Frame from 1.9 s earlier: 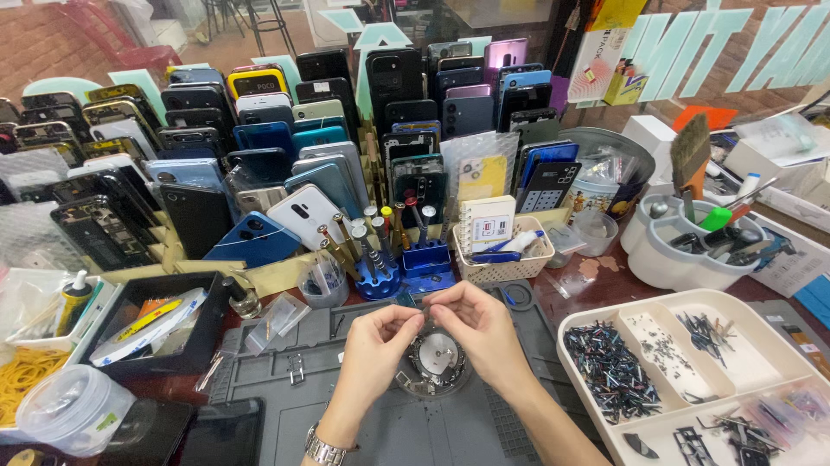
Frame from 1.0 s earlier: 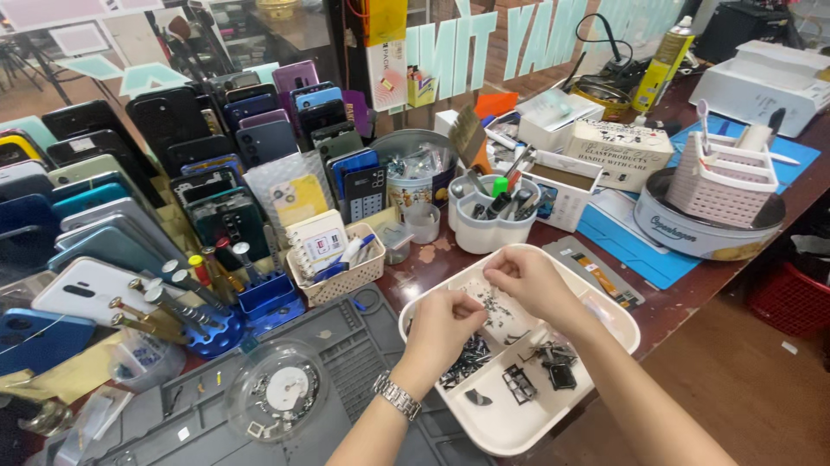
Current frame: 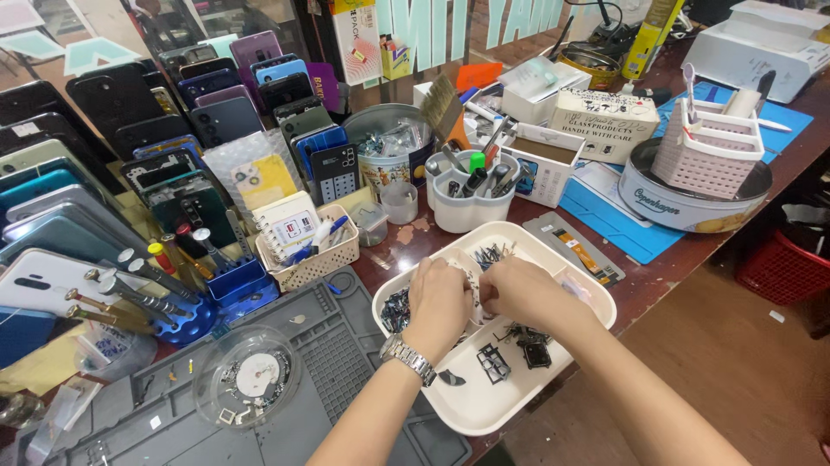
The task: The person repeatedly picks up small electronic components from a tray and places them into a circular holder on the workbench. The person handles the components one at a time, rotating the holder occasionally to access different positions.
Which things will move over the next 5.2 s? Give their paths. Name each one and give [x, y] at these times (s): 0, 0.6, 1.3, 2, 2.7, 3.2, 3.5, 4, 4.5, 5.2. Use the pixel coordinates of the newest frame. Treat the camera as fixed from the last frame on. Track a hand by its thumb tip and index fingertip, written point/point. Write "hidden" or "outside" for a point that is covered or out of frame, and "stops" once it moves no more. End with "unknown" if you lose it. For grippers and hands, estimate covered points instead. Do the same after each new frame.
round silver magnet disc covered with screws: [257, 374] [257, 374] [244, 368] [225, 380] [213, 361] [206, 352] [186, 339] [176, 350] [191, 370] [193, 386]
left hand: [466, 291]/[464, 288] [341, 309]/[344, 298] [247, 377]/[236, 347] [233, 373]/[219, 365] [206, 352]/[201, 346] [208, 346]/[207, 327] [172, 333]/[175, 329] [187, 352]/[182, 316] [196, 375]/[202, 328] [220, 376]/[202, 351]
right hand: [492, 304]/[487, 299] [361, 325]/[368, 318] [253, 388]/[261, 350] [248, 364]/[245, 351] [260, 346]/[263, 339] [231, 344]/[234, 329] [218, 344]/[217, 321] [214, 376]/[199, 345] [221, 352]/[217, 322] [222, 369]/[209, 349]

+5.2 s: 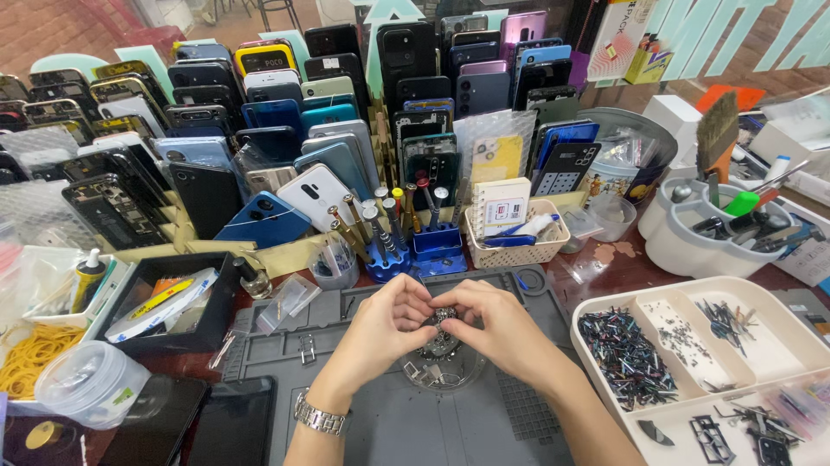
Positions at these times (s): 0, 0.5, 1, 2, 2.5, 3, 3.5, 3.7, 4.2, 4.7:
small clump of tiny screws and metal bits: [442, 315] [442, 307] [438, 306] [436, 297] [437, 298] [432, 296] [433, 289] [431, 292] stops
tiny silver metal bracket: hidden hidden hidden hidden hidden hidden hidden [428, 292] [439, 290] [462, 283]
left hand: [438, 333]/[427, 304] [432, 326]/[420, 304] [428, 324]/[425, 309] [425, 299]/[433, 294] [422, 296]/[433, 295] [417, 288]/[425, 292] [420, 289]/[428, 292] [415, 290]/[433, 282] [421, 293]/[439, 291] [421, 291]/[440, 289]
right hand: [444, 328]/[434, 305] [446, 317]/[444, 302] [451, 303]/[440, 294] [453, 299]/[445, 289] [455, 299]/[445, 290] [456, 292]/[447, 276] [448, 298]/[441, 277] [450, 295]/[443, 268] [459, 283]/[453, 286] [477, 269]/[463, 278]

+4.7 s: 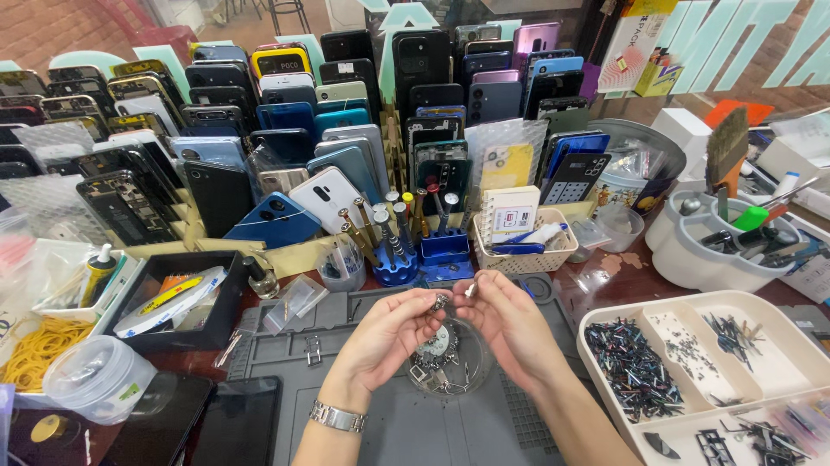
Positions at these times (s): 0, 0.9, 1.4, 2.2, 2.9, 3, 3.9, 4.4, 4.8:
small clump of tiny screws and metal bits: [438, 303] [428, 306] [427, 306] [429, 306] [424, 302] [421, 299] [447, 293] stops
tiny silver metal bracket: [471, 290] [459, 295] [457, 297] [453, 296] [456, 298] [469, 289] hidden hidden hidden
left hand: [429, 296]/[448, 295] [447, 304]/[453, 306] [448, 306]/[452, 303] [440, 300]/[450, 291] [448, 305]/[437, 286] [446, 301]/[438, 285] [439, 299]/[446, 280] [432, 295]/[439, 285] [432, 296]/[441, 280]
right hand: [485, 276]/[472, 284] [469, 289]/[458, 294] [466, 290]/[459, 295] [463, 292]/[454, 293] [466, 293]/[464, 280] [481, 281]/[480, 270] [458, 308]/[459, 287] stops

